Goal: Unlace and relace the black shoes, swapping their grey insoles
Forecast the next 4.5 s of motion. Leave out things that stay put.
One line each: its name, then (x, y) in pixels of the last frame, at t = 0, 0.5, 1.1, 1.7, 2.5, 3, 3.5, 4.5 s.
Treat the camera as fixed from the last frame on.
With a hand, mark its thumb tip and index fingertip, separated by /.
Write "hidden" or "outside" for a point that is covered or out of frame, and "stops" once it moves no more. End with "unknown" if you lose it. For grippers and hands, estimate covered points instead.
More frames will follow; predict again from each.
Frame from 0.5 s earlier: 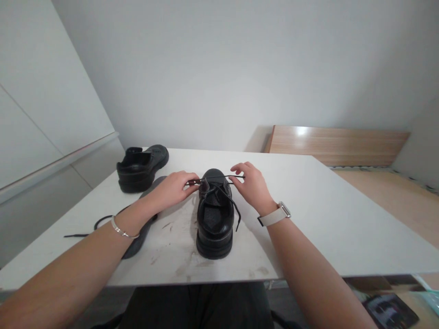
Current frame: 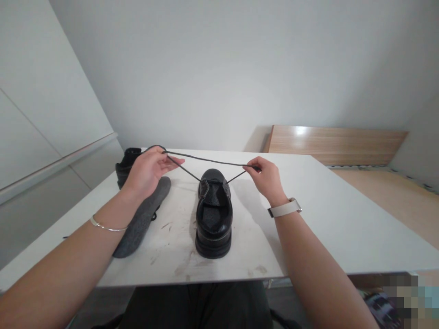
black leather shoe: (213, 216) (213, 216) (213, 216) (225, 213) stops
black shoelace: (209, 161) (204, 175) (214, 191) (254, 186) (252, 192) (250, 194) (242, 195) (237, 199)
left hand: (171, 157)/(166, 159) (141, 138)/(139, 139) (180, 163)/(181, 161) (240, 183)/(238, 188) (239, 187)/(235, 185) (232, 182)/(236, 185) (229, 179)/(226, 183) (227, 175)/(229, 180)
right hand: (244, 167)/(246, 169) (262, 152)/(261, 155) (263, 151)/(264, 153) (255, 162)/(250, 173) (254, 189)/(251, 191) (254, 189)/(254, 194) stops

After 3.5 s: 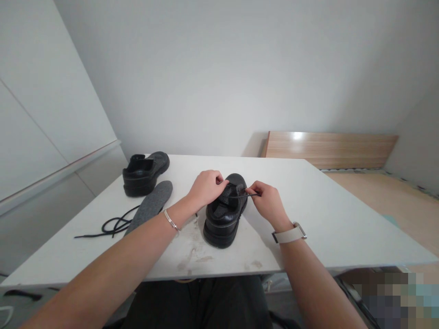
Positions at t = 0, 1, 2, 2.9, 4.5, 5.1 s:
black shoelace: (239, 196) (235, 199) (256, 177) (164, 201) (144, 205) (144, 205)
left hand: (227, 181)/(224, 185) (225, 178)/(228, 183) (221, 173)/(220, 170) (167, 190)/(160, 193) (222, 180)/(218, 186) (210, 170)/(211, 166)
right hand: (248, 190)/(250, 196) (247, 190)/(249, 196) (268, 156)/(266, 162) (218, 204)/(218, 186) unknown

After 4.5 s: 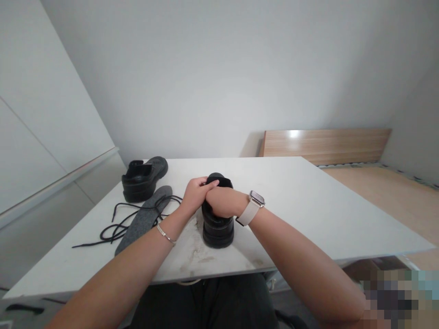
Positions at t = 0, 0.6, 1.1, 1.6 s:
black leather shoe: (218, 213) (218, 211) (219, 204) (217, 195)
grey felt insole: hidden (221, 155) (169, 200) (165, 213)
left hand: (220, 181)/(217, 187) (208, 171)/(209, 167) (220, 227)/(220, 216) (221, 211)/(211, 211)

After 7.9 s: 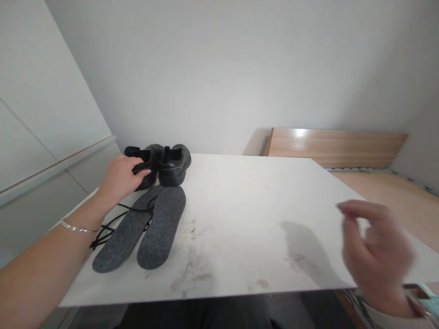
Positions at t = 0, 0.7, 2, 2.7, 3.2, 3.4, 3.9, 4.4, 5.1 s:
black leather shoe: (174, 165) (175, 167) (227, 218) (259, 271) (259, 271) (259, 271) (244, 225) (240, 223) (240, 227)
grey felt insole: (163, 226) (167, 222) (278, 216) (287, 208) (237, 213) (247, 205) (338, 192) (307, 223) (264, 230)
left hand: (150, 168)/(145, 170) (166, 178)/(168, 162) (245, 245)/(234, 253) (322, 325)/(298, 229) (271, 199)/(253, 180) (285, 246)/(266, 188) (239, 202)/(238, 194) (233, 180)/(230, 184) (232, 180)/(230, 184)

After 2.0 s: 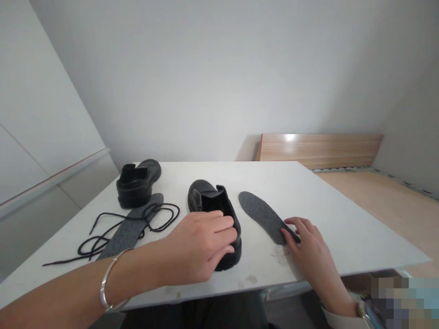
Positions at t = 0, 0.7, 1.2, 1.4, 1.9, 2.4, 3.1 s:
black leather shoe: (215, 218) (238, 257) (238, 257) (238, 257) (234, 225) (230, 224) (230, 227)
grey felt insole: (268, 217) (271, 207) (223, 213) (233, 205) (307, 188) (285, 218) (252, 229)
left hand: (232, 241)/(222, 249) (288, 296)/(274, 222) (243, 195)/(232, 182) (258, 234)/(246, 188) (228, 205)/(228, 198) (223, 185)/(220, 188) (222, 185)/(221, 189)
right hand: (285, 229)/(283, 225) (291, 228)/(286, 229) (243, 263)/(258, 217) (252, 239)/(245, 221) (313, 202)/(310, 200) (286, 227)/(299, 234) (229, 206)/(230, 207)

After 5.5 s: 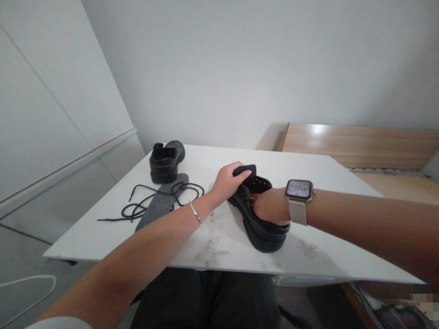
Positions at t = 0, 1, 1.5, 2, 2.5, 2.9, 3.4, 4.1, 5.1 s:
black leather shoe: (256, 214) (241, 221) stops
black shoelace: (171, 192) (171, 192) (185, 193) (197, 186) (232, 213) (237, 195) (227, 149) (241, 176) (250, 183)
left hand: (250, 172)/(248, 175) (242, 195)/(247, 204) (186, 209)/(186, 204) (199, 189)/(198, 190) (186, 204)/(189, 210) (126, 153)/(124, 154) (111, 115)/(115, 107) (222, 169)/(225, 173) (228, 183)/(230, 185)

